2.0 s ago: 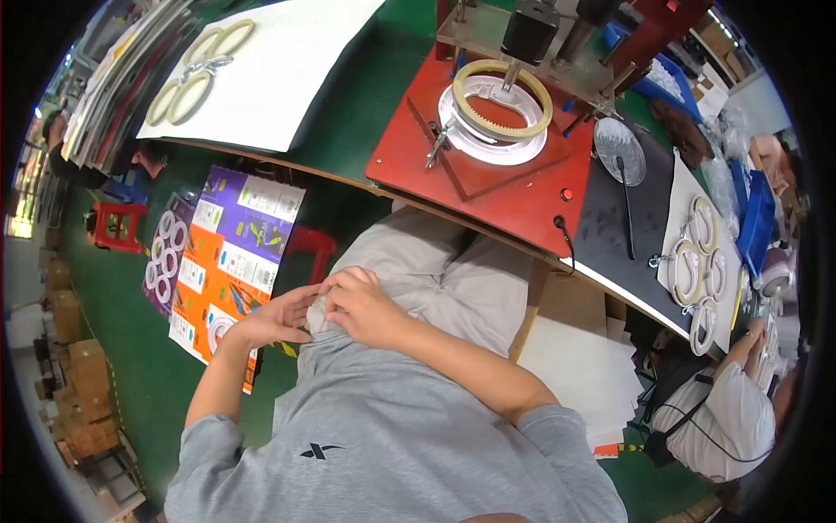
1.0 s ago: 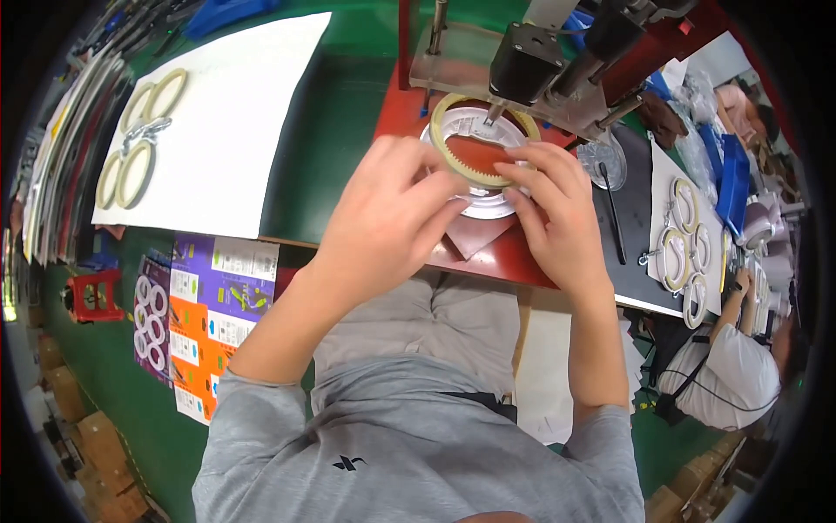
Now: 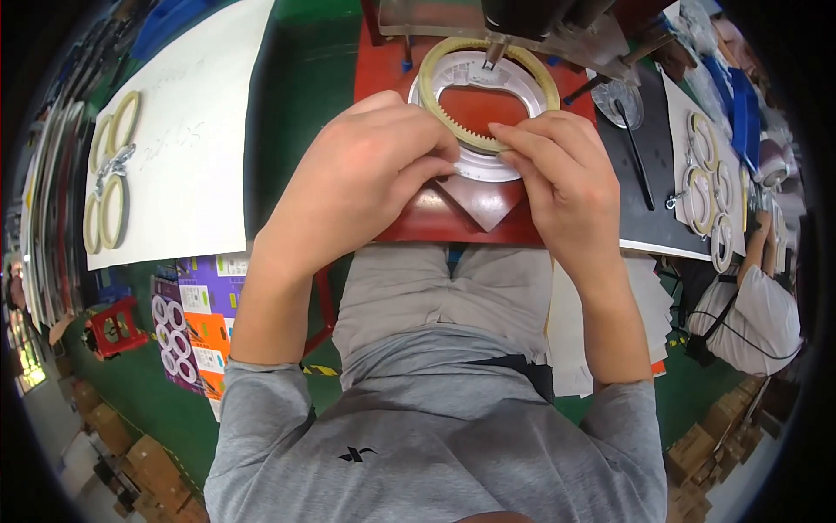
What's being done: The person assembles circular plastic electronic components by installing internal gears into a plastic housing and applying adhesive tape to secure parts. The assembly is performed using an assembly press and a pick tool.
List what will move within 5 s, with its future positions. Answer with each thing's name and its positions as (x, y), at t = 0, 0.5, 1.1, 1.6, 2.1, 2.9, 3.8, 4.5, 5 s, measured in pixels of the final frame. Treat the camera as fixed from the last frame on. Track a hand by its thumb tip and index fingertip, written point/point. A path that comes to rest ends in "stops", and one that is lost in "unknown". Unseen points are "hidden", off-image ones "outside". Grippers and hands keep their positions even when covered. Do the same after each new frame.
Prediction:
yellowish internal gear ring: (489, 94) (493, 93) (497, 93) (495, 106) (490, 111) (486, 121) (443, 104) (389, 100) (376, 127)
white ring-shaped plastic housing: (479, 118) (484, 117) (487, 115) (486, 112) (487, 115) (485, 123) (442, 105) (387, 101) (373, 128)
left hand: (436, 162)/(440, 150) (439, 164)/(441, 154) (441, 185)/(453, 156) (426, 190)/(439, 159) (423, 141)/(417, 119) (429, 106)/(437, 84) (415, 91)/(393, 72) (325, 130)/(348, 117) (405, 206)/(395, 177)
right hand: (518, 157)/(508, 133) (524, 154)/(511, 130) (527, 156)/(511, 131) (501, 175)/(490, 148) (499, 176)/(482, 147) (493, 110)/(518, 65) unknown

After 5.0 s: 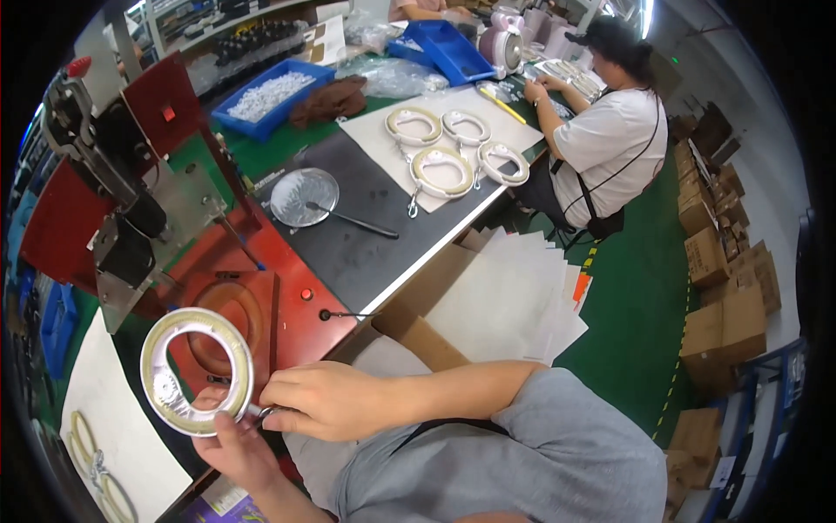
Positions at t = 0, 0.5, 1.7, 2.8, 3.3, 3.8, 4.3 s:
yellowish internal gear ring: (197, 371) (246, 336) (274, 319) (396, 140) (375, 142) hidden hidden
white ring-shaped plastic housing: (197, 373) (246, 337) (274, 320) (397, 142) (375, 144) hidden hidden
orange and purple printed cardboard sheet: (229, 503) (229, 503) (229, 503) (229, 503) (229, 503) (229, 503) outside
left hand: (220, 410)/(212, 397) (242, 392)/(248, 372) (264, 371)/(273, 351) (468, 412)/(467, 406) (460, 409)/(459, 403) (377, 385)/(385, 375) outside
right hand: (275, 427)/(274, 403) (317, 399)/(318, 385) (348, 384)/(346, 369) (409, 143)/(412, 158) (394, 147)/(408, 151) (368, 382)/(354, 393) (327, 348)/(318, 356)

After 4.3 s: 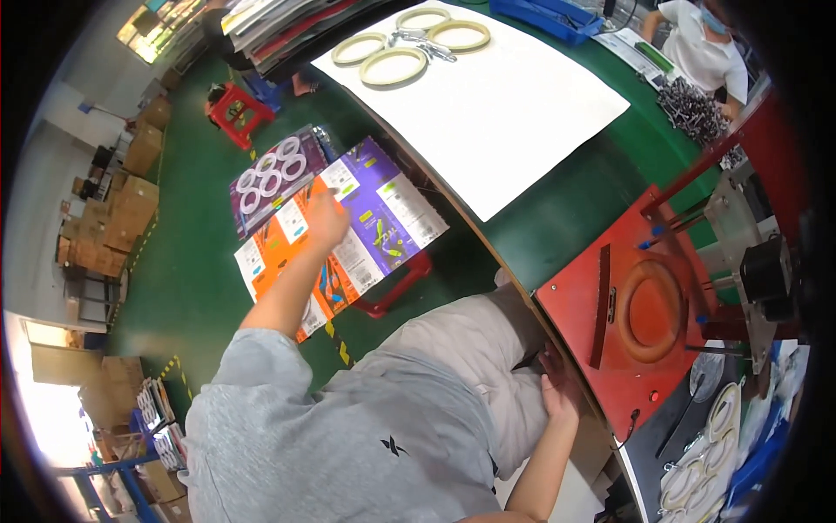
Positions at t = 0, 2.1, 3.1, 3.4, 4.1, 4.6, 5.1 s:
orange and purple printed cardboard sheet: (342, 235) (311, 308) (609, 471) outside (538, 511) hidden hidden
left hand: (351, 207)/(338, 196) (264, 182)/(242, 159) (487, 408)/(505, 406) (512, 478)/(525, 478) (489, 306)/(497, 302) (423, 299)/(423, 296) (378, 408)/(380, 413)
right hand: (568, 361)/(559, 345) (634, 370)/(643, 351) outside outside outside (601, 417)/(593, 417) (630, 389)/(623, 382)

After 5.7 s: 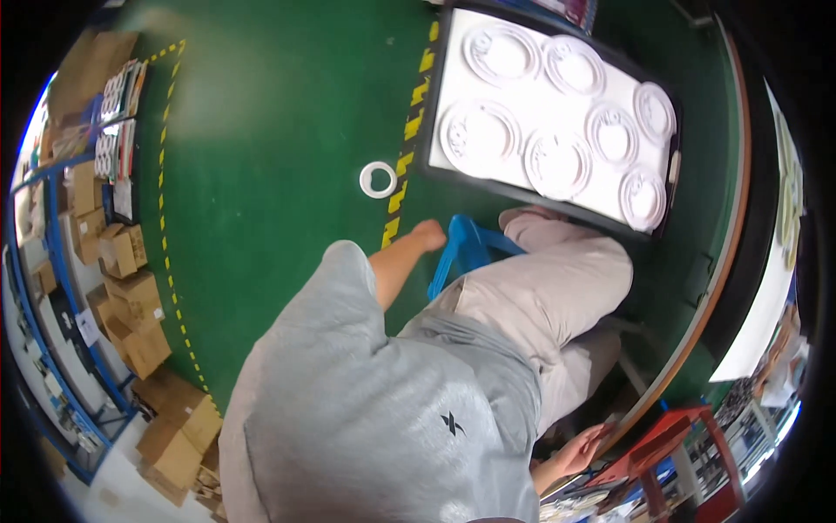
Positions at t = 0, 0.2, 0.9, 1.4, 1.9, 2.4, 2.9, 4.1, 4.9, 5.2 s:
white ring-shaped plastic housing: (378, 179) (378, 179) (378, 179) (378, 179) (378, 179) (378, 179) (378, 179) (362, 188) (343, 171) (355, 188)
blue plastic stool: (468, 251) (468, 251) (468, 251) (468, 251) (468, 251) (520, 283) (517, 285) (541, 302) (544, 289) (523, 287)
left hand: (439, 239)/(436, 239) (460, 252)/(456, 253) (387, 233)/(386, 235) (380, 247)/(381, 248) (383, 238)/(382, 239) (361, 252)/(361, 252) (389, 195)/(383, 198) (359, 192)/(361, 195) (327, 195)/(330, 187) (327, 221)/(337, 215)
right hand: (598, 443)/(611, 429) (618, 431)/(621, 413) (630, 305)/(633, 291) (679, 241)/(678, 232) (645, 202)/(644, 192) (513, 244)/(519, 243) (524, 264)/(527, 270) (532, 289)/(534, 286) (529, 281)/(528, 280) (523, 280)/(523, 278)

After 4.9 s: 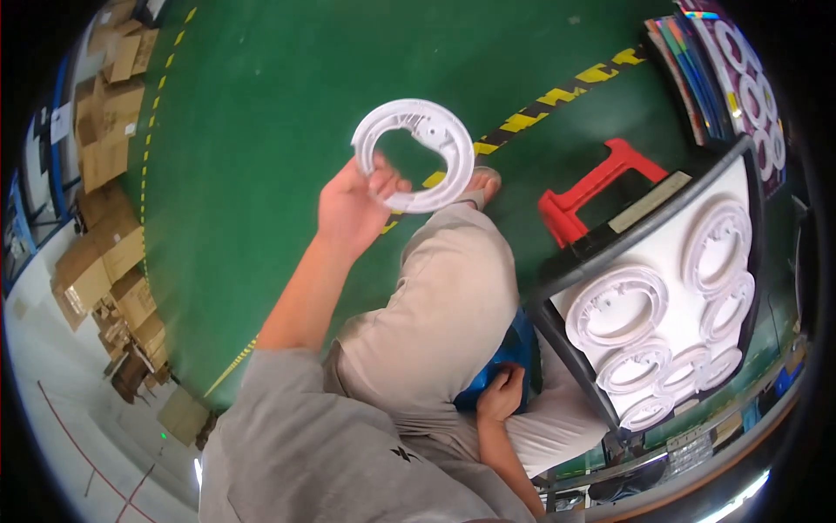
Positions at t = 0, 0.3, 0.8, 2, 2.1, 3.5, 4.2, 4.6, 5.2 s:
white ring-shaped plastic housing: (413, 156) (430, 248) (474, 389) (488, 411) (485, 415) (524, 177) outside outside outside
blue plastic stool: (507, 363) (495, 350) (485, 325) (446, 380) (439, 380) (464, 368) stops
left hand: (366, 168)/(377, 159) (347, 247)/(366, 249) (416, 286)/(401, 345) (455, 339)/(417, 353) (451, 342)/(414, 358) (444, 58)/(419, 97) (311, 13)/(272, 33) outside/(262, 1) outside
right hand: (505, 371)/(504, 367) (500, 366)/(501, 363) (493, 352)/(496, 352) (468, 360)/(477, 358) (469, 357)/(479, 356) (521, 345)/(508, 336) (329, 207)/(336, 213) (256, 190)/(270, 196) (270, 50)/(280, 59)

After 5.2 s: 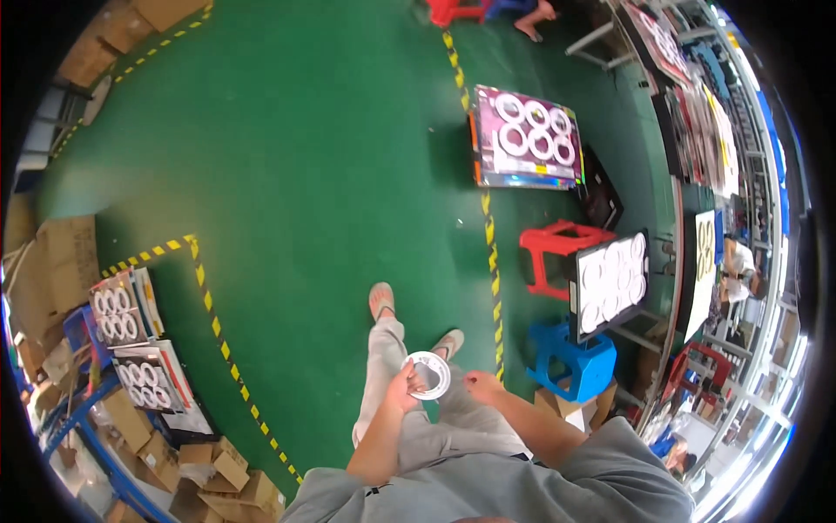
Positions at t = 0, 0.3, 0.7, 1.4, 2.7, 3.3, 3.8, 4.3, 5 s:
white ring-shaped plastic housing: (425, 375) (422, 359) (387, 343) (318, 260) (410, 8) (509, 27) (534, 32) (521, 135) (547, 353)
left hand: (410, 358)/(407, 377) (410, 342)/(408, 358) (361, 317)/(372, 334) (301, 245)/(327, 243) outside (524, 15)/(518, 25) (559, 42)/(545, 41) (555, 149)/(539, 145) (568, 349)/(560, 351)
right hand: (467, 382)/(466, 380) (480, 350)/(481, 352) (518, 353)/(516, 354) (568, 331)/(568, 335) (510, 232)/(502, 231) (421, 134)/(420, 134) (425, 99)/(417, 111) (331, 131)/(334, 128) (433, 380)/(428, 372)

